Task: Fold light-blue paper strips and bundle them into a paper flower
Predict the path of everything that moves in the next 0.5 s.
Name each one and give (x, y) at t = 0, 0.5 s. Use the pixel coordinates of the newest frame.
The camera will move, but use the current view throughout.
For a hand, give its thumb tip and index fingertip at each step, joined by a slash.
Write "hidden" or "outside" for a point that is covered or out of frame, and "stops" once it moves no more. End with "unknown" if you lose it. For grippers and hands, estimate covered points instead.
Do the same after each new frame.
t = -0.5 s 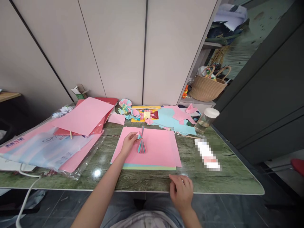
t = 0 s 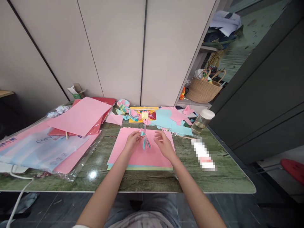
right hand: (156, 139)/(156, 134) (148, 134)/(148, 133)

